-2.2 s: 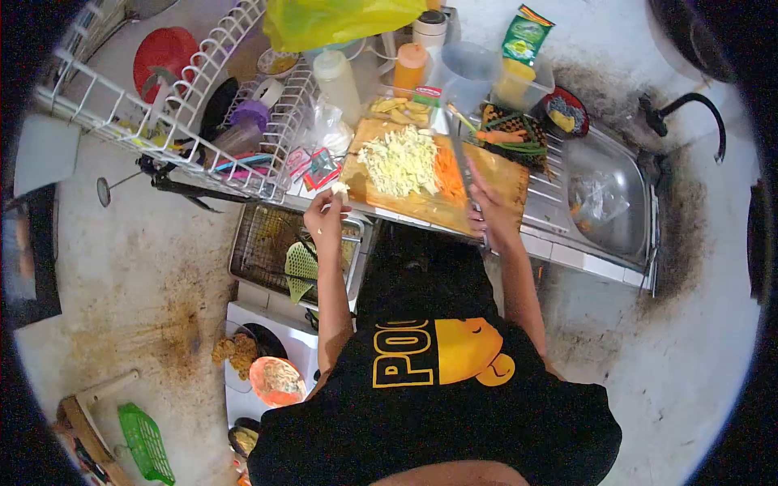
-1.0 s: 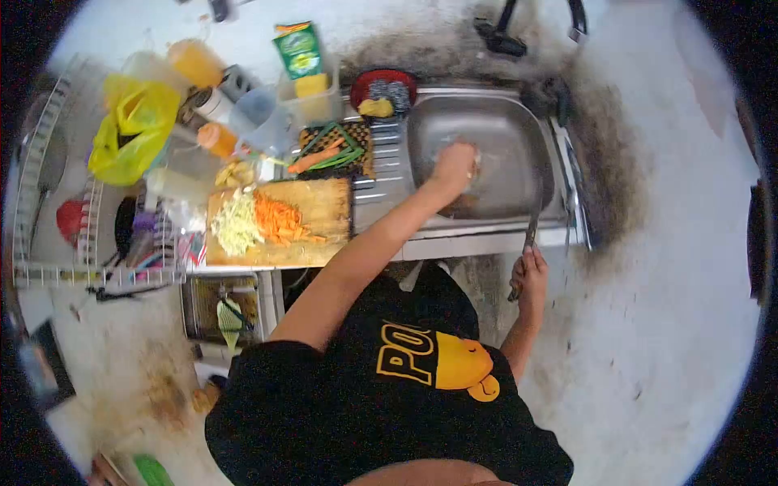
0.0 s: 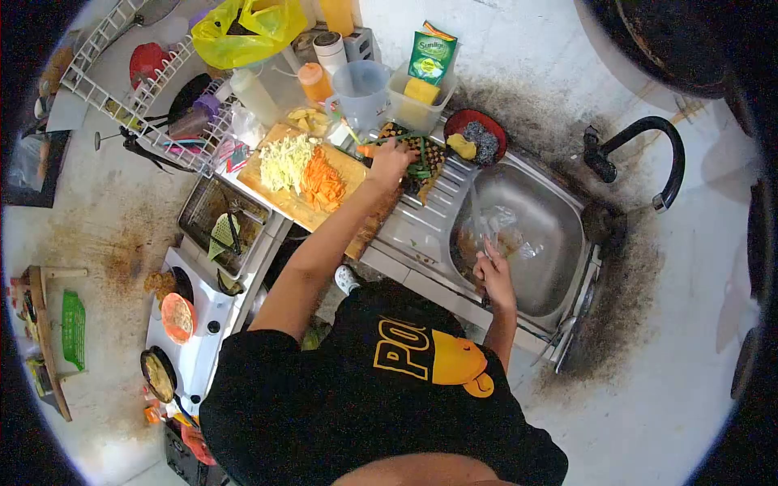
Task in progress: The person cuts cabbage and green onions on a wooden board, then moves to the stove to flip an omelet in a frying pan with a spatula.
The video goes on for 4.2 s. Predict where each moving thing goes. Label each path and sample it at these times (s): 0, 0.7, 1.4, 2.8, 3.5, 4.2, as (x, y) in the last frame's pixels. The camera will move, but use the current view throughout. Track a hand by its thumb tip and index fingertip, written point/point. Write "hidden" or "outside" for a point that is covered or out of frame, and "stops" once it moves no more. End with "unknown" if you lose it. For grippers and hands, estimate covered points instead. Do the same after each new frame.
large kitchen knife: (478, 228) (475, 229) (413, 214) (419, 177) (371, 245) (350, 246)
green onion stalk: (391, 148) (354, 124) (345, 197) (344, 190) (333, 251) (320, 242)
left hand: (401, 167)/(411, 155) (371, 102)/(377, 104) (358, 188)/(352, 179) (394, 182)/(389, 160) (334, 255)/(335, 247) (314, 249)/(316, 249)
right hand: (478, 253)/(481, 235) (471, 248)/(477, 234) (420, 239)/(420, 211) (422, 212)/(423, 174) (398, 263)/(386, 243) (380, 263)/(356, 245)

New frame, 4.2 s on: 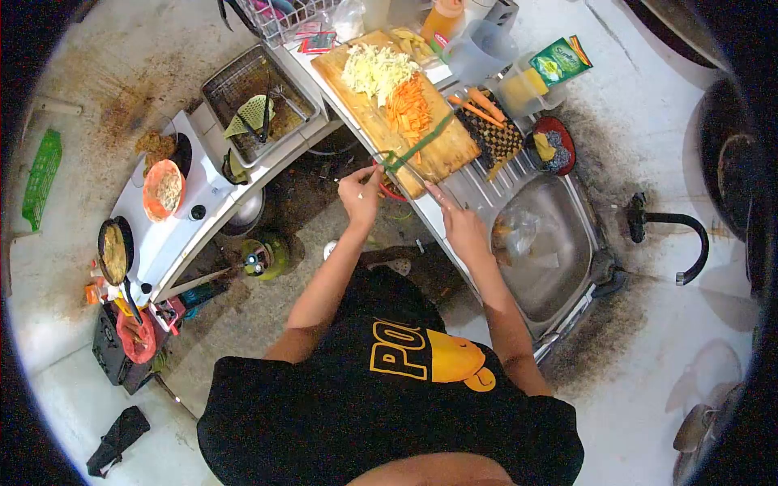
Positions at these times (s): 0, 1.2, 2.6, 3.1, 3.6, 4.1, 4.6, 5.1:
large kitchen knife: (422, 182) (504, 232) (495, 168) (453, 123) (434, 104) (400, 124) (479, 93) (444, 180)
green onion stalk: (389, 164) (475, 133) (477, 126) stops
dark green onion leaf: hidden hidden (438, 158) (422, 140) (425, 124) (407, 145) (360, 171) (409, 154)
left hand: (381, 169)/(379, 169) (507, 130)/(509, 145) (457, 143)/(459, 143) (433, 133)/(436, 133) (433, 130)/(435, 136) (414, 138)/(412, 155) (357, 176)/(366, 182) (404, 157)/(398, 151)
right hand: (443, 212)/(431, 184) (491, 250)/(489, 245) (505, 194)/(477, 186) (459, 153)/(454, 140) (440, 144)/(448, 118) (427, 155)/(423, 128) (482, 116)/(486, 94) (458, 199)/(454, 179)

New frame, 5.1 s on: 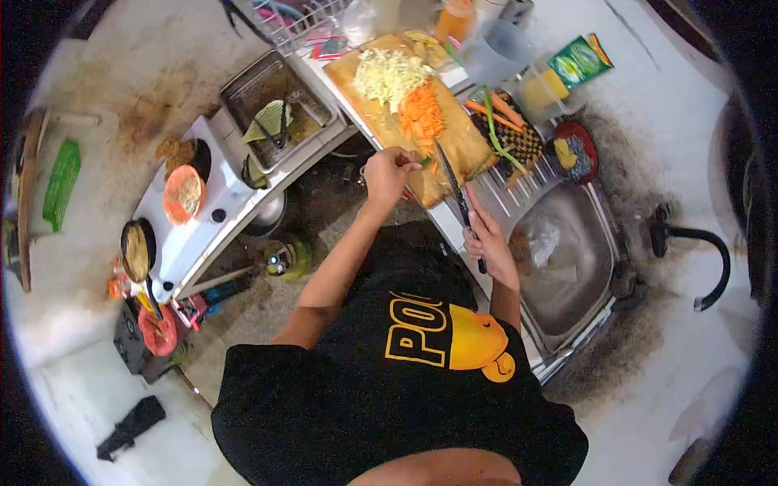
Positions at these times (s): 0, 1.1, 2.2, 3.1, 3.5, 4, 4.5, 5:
large kitchen knife: (456, 192) (421, 186) (481, 189) (438, 174) (435, 168) (431, 165) (430, 168) (424, 169)
dark green onion leaf: (422, 163) (416, 161) (434, 153) (415, 149) stops
left hand: (417, 166)/(411, 160) (396, 175)/(401, 165) (427, 156)/(426, 148) (406, 157)/(408, 149) (404, 162)/(409, 149) stops
right hand: (470, 212)/(467, 191) (433, 209)/(427, 191) (488, 206)/(486, 185) (451, 204)/(446, 184) (454, 200)/(445, 180) (448, 196)/(438, 171) (446, 201)/(437, 180) (441, 202)/(433, 178)

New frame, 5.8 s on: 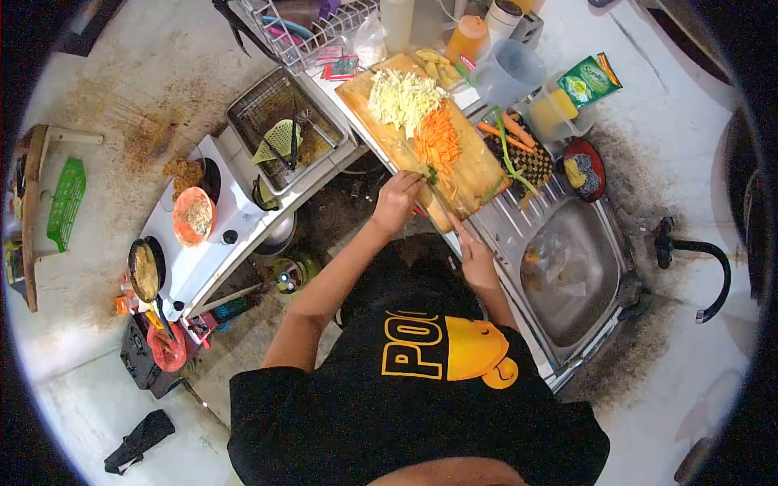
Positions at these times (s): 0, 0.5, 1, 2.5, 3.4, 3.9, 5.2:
large kitchen knife: (439, 199) (436, 195) (435, 196) (426, 185) (420, 189) (427, 177) (431, 193)
left hand: (415, 195)/(423, 180) (415, 181)/(416, 176) (414, 186)/(418, 176) (410, 180)/(410, 173) (402, 174)/(400, 171) (406, 176)/(404, 170) (405, 179)/(408, 167)
right hand: (460, 238)/(453, 214) (455, 228)/(448, 209) (454, 228)/(446, 210) (442, 216)/(436, 194) (434, 212)/(425, 192) (442, 201)/(436, 181) (452, 229)/(443, 207)

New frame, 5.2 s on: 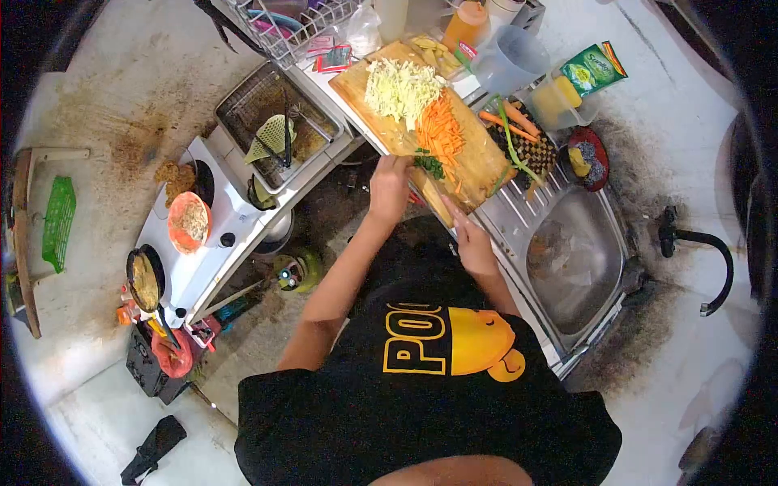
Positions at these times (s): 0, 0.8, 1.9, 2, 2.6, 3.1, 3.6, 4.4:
large kitchen knife: (436, 188) (437, 180) (439, 181) (437, 185) (432, 192) (431, 186) (437, 188) (461, 182)
left hand: (408, 174)/(410, 161) (406, 168)/(405, 164) (410, 165)/(411, 160) (408, 168)/(407, 162) (404, 173)/(405, 165) (407, 166)/(405, 161) (411, 163)/(408, 156) (418, 165)/(408, 137)
right hand: (459, 224)/(449, 202) (455, 212)/(445, 192) (458, 210)/(449, 193) (454, 209)/(446, 188) (452, 214)/(448, 197) (447, 210)/(443, 197) (452, 212)/(448, 200) (472, 206)/(466, 194)

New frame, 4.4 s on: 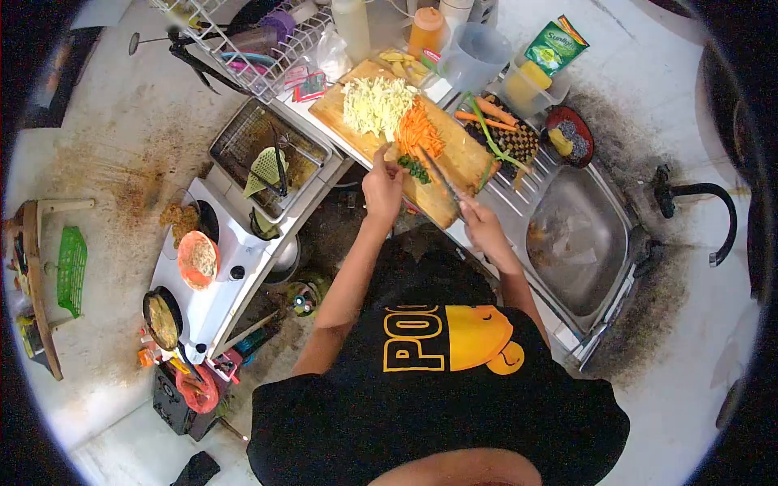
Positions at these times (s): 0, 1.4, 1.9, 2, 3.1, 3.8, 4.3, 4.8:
large kitchen knife: (445, 182) (542, 228) (582, 236) (592, 234) (533, 207) (491, 250) (486, 245) (514, 254)
green onion stalk: (492, 143) (498, 145) (562, 178) (567, 191) (512, 254) (446, 253) (449, 254) (469, 262)
left hand: (403, 174)/(388, 149) (496, 152)/(498, 144) (552, 181)/(547, 170) (554, 196)/(550, 183) (513, 253)/(504, 252) (452, 248)/(448, 261) (462, 246)/(463, 238) (481, 236)/(482, 232)
right hand: (458, 203)/(452, 193) (532, 254)/(543, 230) (591, 252)/(566, 254) (601, 249)/(575, 249) (541, 241)/(538, 224) (513, 278)/(504, 262) (505, 278)/(497, 253) (522, 268)/(518, 248)

